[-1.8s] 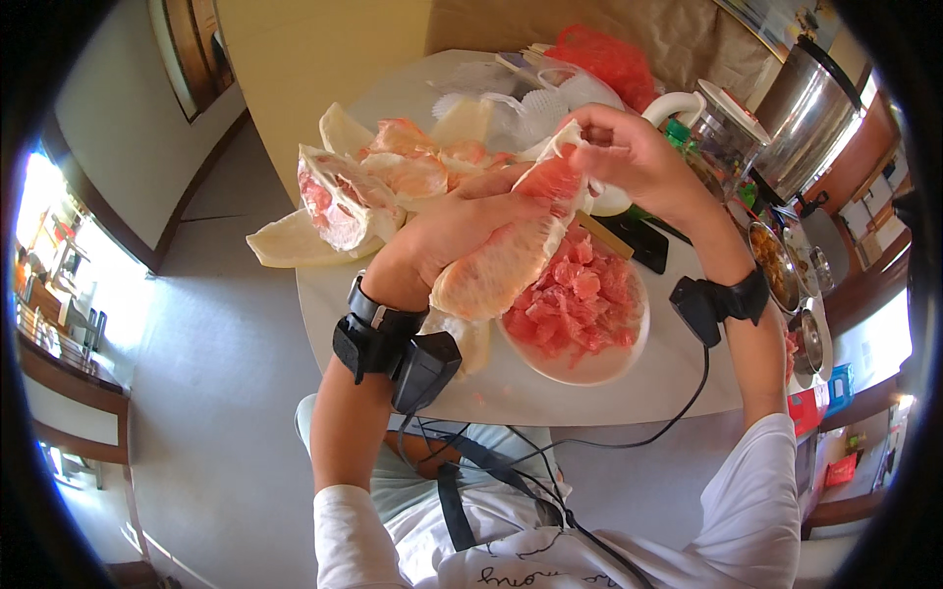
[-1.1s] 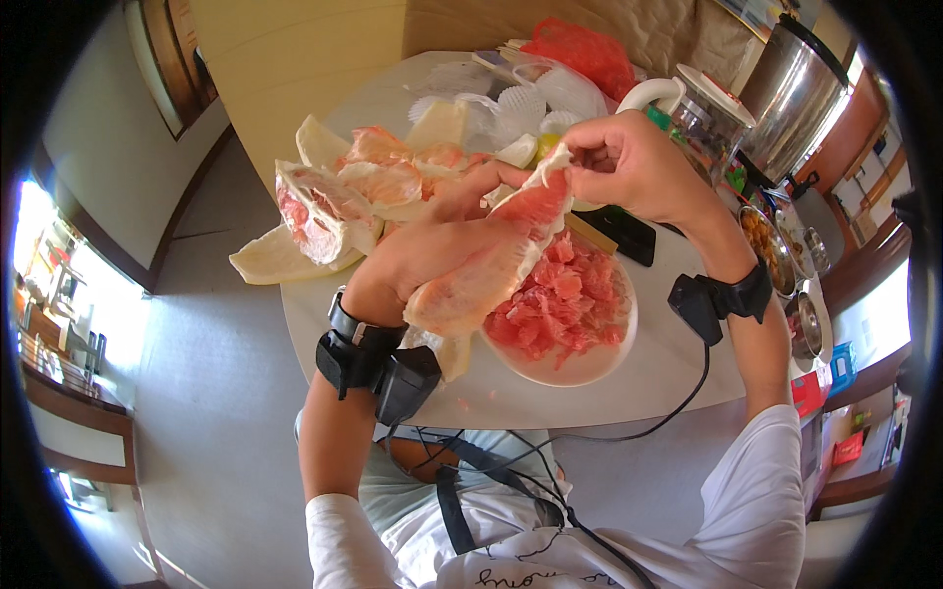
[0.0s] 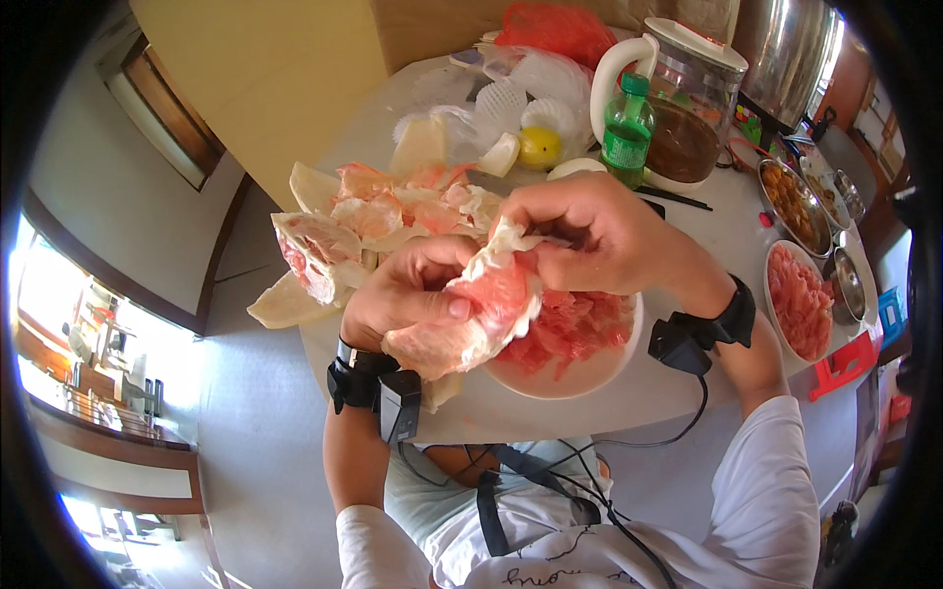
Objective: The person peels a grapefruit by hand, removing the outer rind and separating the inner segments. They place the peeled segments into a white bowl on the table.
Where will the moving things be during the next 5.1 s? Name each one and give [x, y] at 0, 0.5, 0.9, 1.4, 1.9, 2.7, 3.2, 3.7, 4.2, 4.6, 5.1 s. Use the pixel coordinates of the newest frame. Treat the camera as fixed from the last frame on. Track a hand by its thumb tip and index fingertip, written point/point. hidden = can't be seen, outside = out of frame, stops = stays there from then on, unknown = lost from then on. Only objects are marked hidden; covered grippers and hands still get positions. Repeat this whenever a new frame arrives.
pink grapefruit segment with membrane: [479, 305] [477, 258] [461, 215] [471, 230] [464, 241] [478, 253] [465, 232] [468, 255] [468, 277] [465, 258] [481, 252]
left hand: [460, 316]/[492, 272] [452, 263]/[468, 207] [482, 243]/[456, 168] [484, 244]/[467, 199] [485, 254]/[447, 193] [489, 274]/[470, 229] [490, 254]/[460, 215] [502, 269]/[465, 213] [497, 286]/[479, 259] [497, 281]/[470, 242] [520, 288]/[491, 220]
right hand: [524, 264]/[517, 260] [514, 197]/[499, 216] [498, 198]/[486, 218] [500, 254]/[465, 201] [505, 220]/[495, 196] [544, 169]/[539, 166] [554, 269]/[546, 249] [516, 243]/[512, 226] [517, 279]/[502, 264] [508, 270]/[496, 235] [503, 241]/[499, 212]

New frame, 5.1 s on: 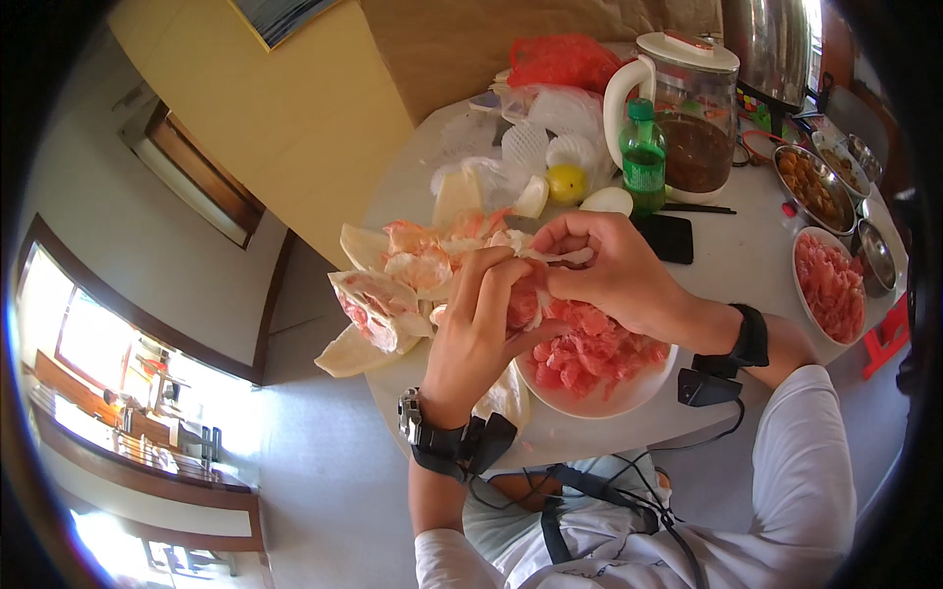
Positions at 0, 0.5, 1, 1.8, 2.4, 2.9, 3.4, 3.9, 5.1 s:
pink grapefruit segment with membrane: [523, 294] [516, 310] [510, 315] [524, 314] [512, 311] [509, 288] [533, 276] [548, 288] [551, 287]
left hand: [562, 322]/[528, 266] [521, 279]/[512, 265] [503, 269]/[507, 272] [526, 291]/[500, 265] [503, 286]/[490, 266] [473, 262]/[451, 259] [495, 262]/[458, 256] [494, 271]/[459, 256] [485, 274]/[444, 240]
right hand: [541, 283]/[534, 257] [544, 281]/[532, 270] [538, 270]/[530, 246] [539, 280]/[533, 273] [569, 293]/[564, 284] [534, 309]/[514, 264] [528, 320]/[515, 245] [525, 290]/[506, 261] [555, 246]/[520, 264]

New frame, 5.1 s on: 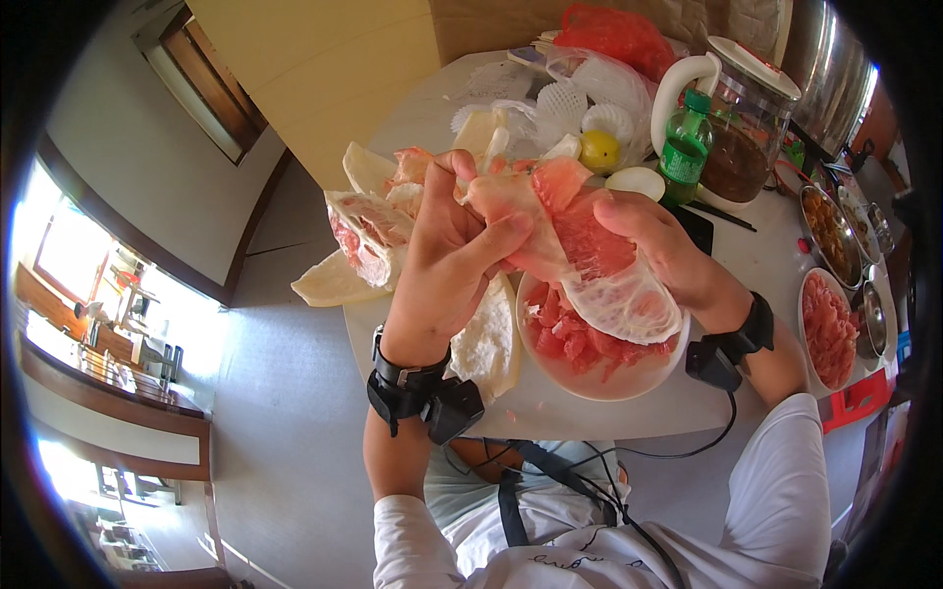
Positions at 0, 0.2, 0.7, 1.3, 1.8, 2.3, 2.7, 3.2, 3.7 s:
pink grapefruit segment with membrane: [586, 247] [590, 243] [579, 207] [570, 235] [571, 236] [566, 226] [559, 243] [500, 228] [530, 235]
left hand: [518, 216]/[477, 169] [514, 218]/[478, 167] [539, 205]/[536, 159] [543, 214]/[544, 238] [528, 207]/[529, 247] [537, 213]/[532, 230] [544, 229]/[540, 209] [440, 172]/[455, 198] [496, 187]/[501, 207]
right hand: [600, 204]/[555, 215] [607, 205]/[556, 219] [604, 182]/[559, 179] [564, 240]/[573, 200] [586, 236]/[572, 191] [575, 226]/[562, 196] [564, 246]/[561, 209] [585, 205]/[580, 202] [595, 270]/[592, 256]

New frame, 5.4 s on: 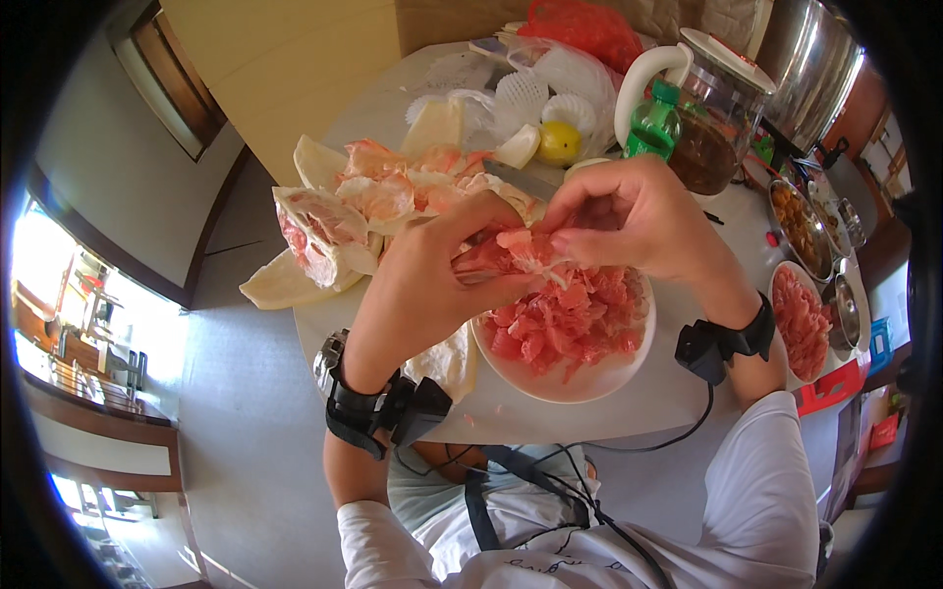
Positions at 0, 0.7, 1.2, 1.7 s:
pink grapefruit segment with membrane: [504, 258] [448, 218] [451, 208] [500, 227]
left hand: [528, 279]/[509, 230] [479, 243]/[450, 196] [483, 235]/[449, 192] [529, 270]/[489, 181]
right hand: [559, 243]/[547, 226] [561, 268]/[548, 237] [534, 290]/[525, 265] [542, 211]/[531, 228]

